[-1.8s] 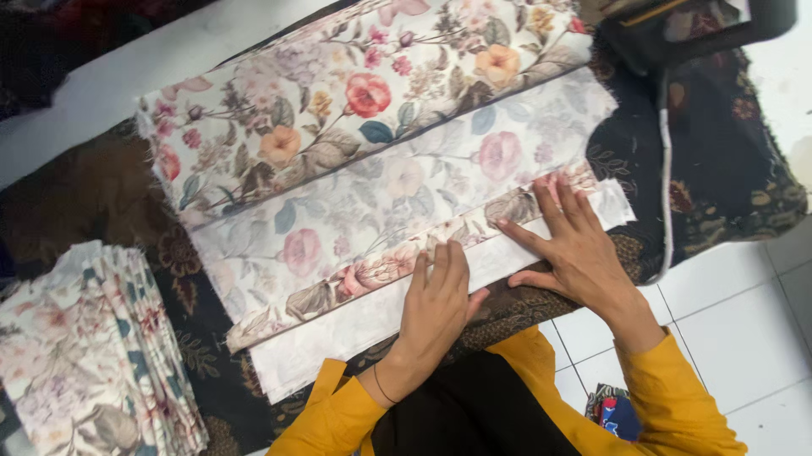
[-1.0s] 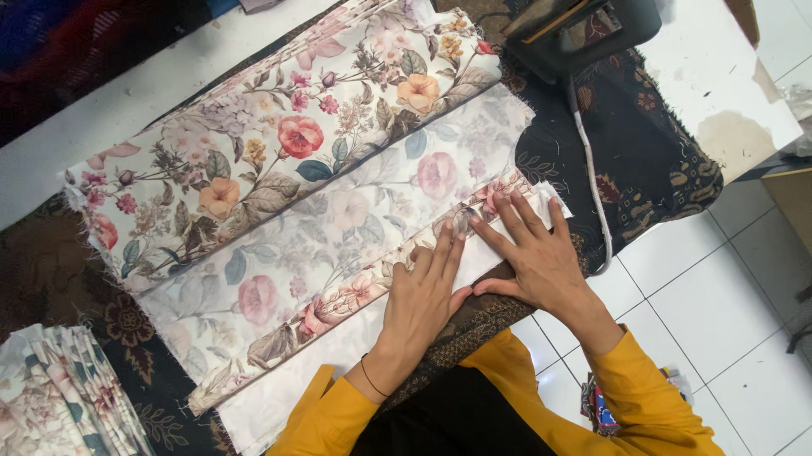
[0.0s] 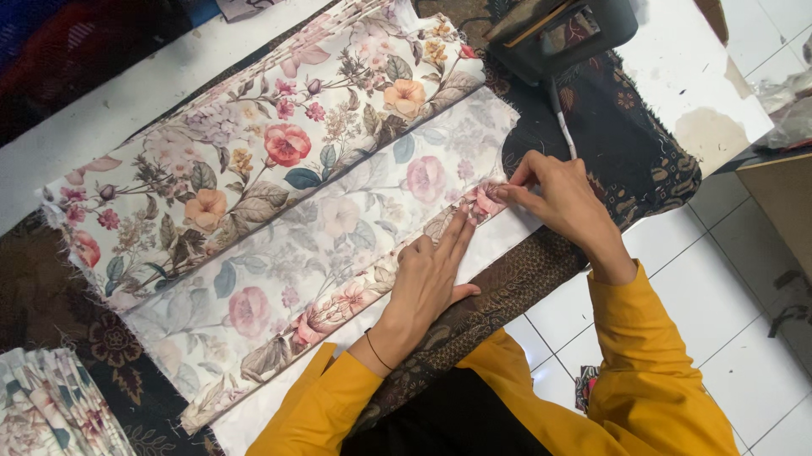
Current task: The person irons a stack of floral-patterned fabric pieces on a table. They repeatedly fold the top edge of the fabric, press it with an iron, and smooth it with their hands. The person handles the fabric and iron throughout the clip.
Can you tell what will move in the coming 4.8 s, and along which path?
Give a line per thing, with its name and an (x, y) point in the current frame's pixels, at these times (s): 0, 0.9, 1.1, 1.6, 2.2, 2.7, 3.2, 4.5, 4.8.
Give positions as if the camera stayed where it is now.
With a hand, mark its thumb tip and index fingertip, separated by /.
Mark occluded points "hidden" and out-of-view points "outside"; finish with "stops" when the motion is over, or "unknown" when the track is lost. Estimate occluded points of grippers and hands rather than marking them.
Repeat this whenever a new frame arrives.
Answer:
gray and silver clothes iron: (558, 35) (558, 35) (558, 35) (547, 32) (489, 194) (454, 204) (484, 192) (479, 191) (460, 192)
floral fabric piece with folded edge: (337, 256) (338, 257) (339, 257) (343, 248) (345, 241) (347, 244) (339, 241) (327, 246) (331, 247)
left hand: (476, 294)/(465, 216) (474, 300)/(455, 223) (475, 309)/(440, 237) (469, 304)/(437, 233) (441, 292)/(412, 258) (357, 305)/(331, 280) (246, 393)/(245, 365) (203, 430)/(189, 402) (201, 426)/(186, 402)
right hand: (500, 194)/(518, 186) (471, 274)/(469, 203) (482, 258)/(477, 200) (552, 42)/(570, 18) (495, 217)/(506, 184) (464, 229)/(464, 197) (496, 207)/(484, 187) (490, 202)/(481, 184) (482, 210)/(472, 180)

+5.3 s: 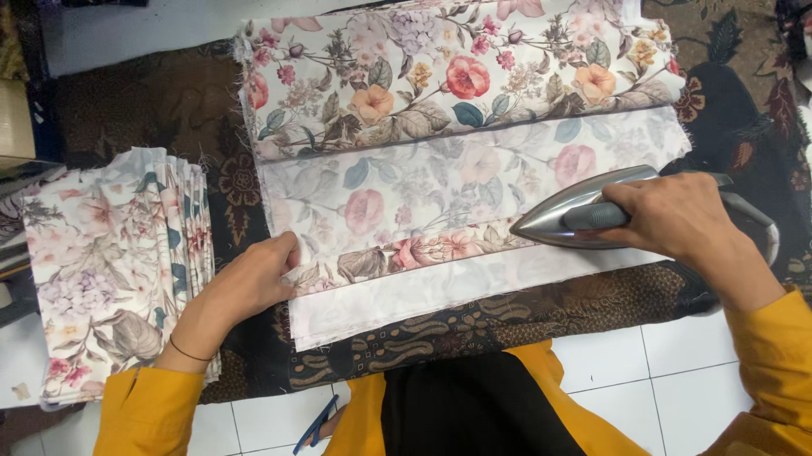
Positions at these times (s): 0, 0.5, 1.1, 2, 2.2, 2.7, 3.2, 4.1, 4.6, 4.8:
gray and silver clothes iron: (596, 213) (534, 218) (455, 236) (368, 262) (351, 264) (340, 264) (502, 206) (535, 218) (387, 252) (387, 254)
floral fabric piece with folded edge: (472, 200) (476, 197) (478, 192) (488, 194) (481, 196) (470, 205) (485, 203) stops
left hand: (293, 289)/(288, 261) (291, 289)/(286, 262) (287, 285)/(285, 260) (289, 285)/(290, 260) (268, 276)/(274, 254) (242, 290)/(247, 261) (281, 284)/(279, 265) (302, 280)/(292, 247) (285, 287)/(283, 277) (297, 292)/(292, 280)
right hand: (592, 239)/(617, 209) (531, 237)/(553, 212) (444, 266)/(466, 230) (353, 294)/(373, 254) (331, 298)/(353, 257) (313, 298)/(333, 263) (476, 237)/(503, 198) (518, 245)/(547, 214) (372, 295)/(386, 253) (372, 296)/(384, 255)

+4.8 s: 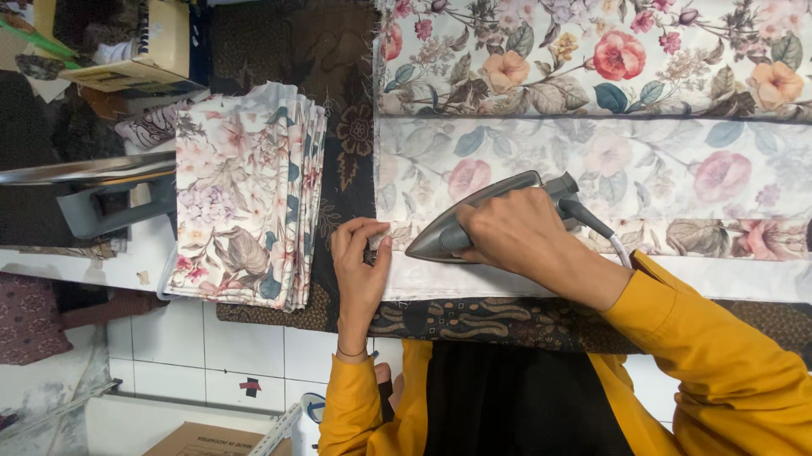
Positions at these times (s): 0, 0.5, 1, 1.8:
gray and silver clothes iron: (485, 222) (546, 219) (633, 229) outside
left hand: (387, 242)/(384, 230) (393, 239)/(395, 227) (398, 241)/(401, 229) (412, 261)/(407, 246)
right hand: (461, 260)/(482, 222) (522, 249)/(546, 220) (613, 260)/(649, 233) outside

